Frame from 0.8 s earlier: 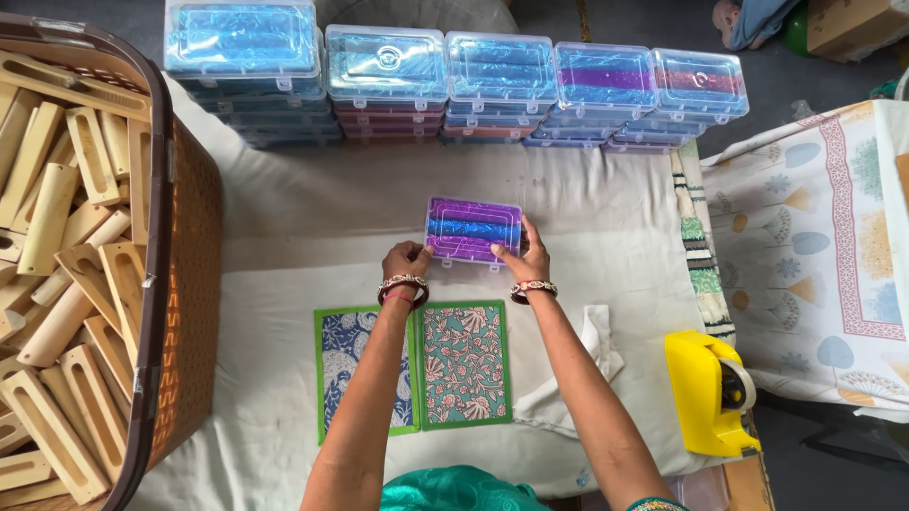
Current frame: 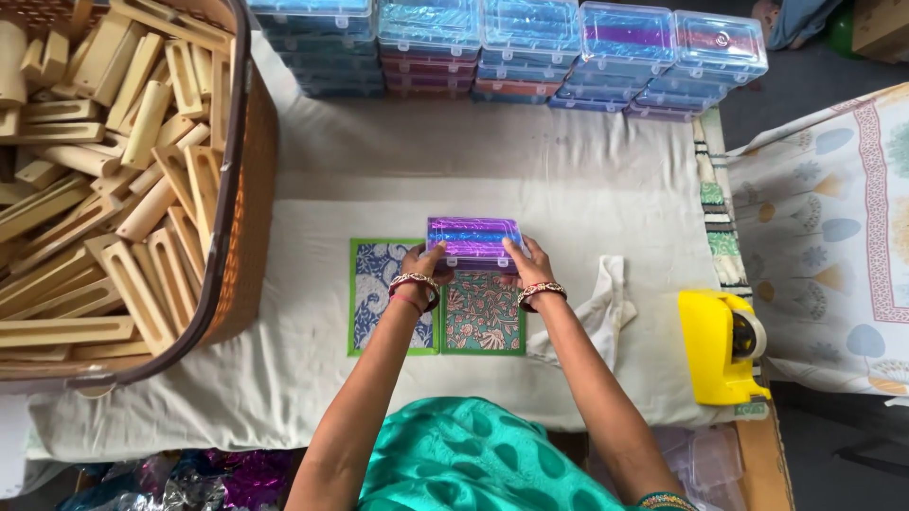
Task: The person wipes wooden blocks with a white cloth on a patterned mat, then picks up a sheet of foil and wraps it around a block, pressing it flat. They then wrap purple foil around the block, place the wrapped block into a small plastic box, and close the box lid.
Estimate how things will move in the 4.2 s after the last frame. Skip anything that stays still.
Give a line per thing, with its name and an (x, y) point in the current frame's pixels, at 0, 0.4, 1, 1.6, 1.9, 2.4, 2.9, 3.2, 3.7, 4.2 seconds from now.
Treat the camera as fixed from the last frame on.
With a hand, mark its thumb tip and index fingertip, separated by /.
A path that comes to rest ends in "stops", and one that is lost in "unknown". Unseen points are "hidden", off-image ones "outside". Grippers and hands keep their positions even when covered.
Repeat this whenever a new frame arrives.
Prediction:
clear plastic box with purple and blue foil-wrapped blocks: (473, 241) (472, 250) (470, 253) stops
left hand: (443, 243)/(434, 245) (442, 253)/(435, 248) (443, 258)/(436, 256) (448, 263)/(436, 257) (446, 259)/(429, 255) (446, 265)/(438, 256) stops
right hand: (506, 240)/(514, 237) (502, 260)/(515, 247) (507, 266)/(502, 270) (505, 267)/(503, 271) (496, 266)/(499, 268) (490, 268)/(497, 270) (526, 263)/(510, 274) (507, 274)/(503, 280) (508, 275)/(503, 278) (502, 273)/(499, 273)

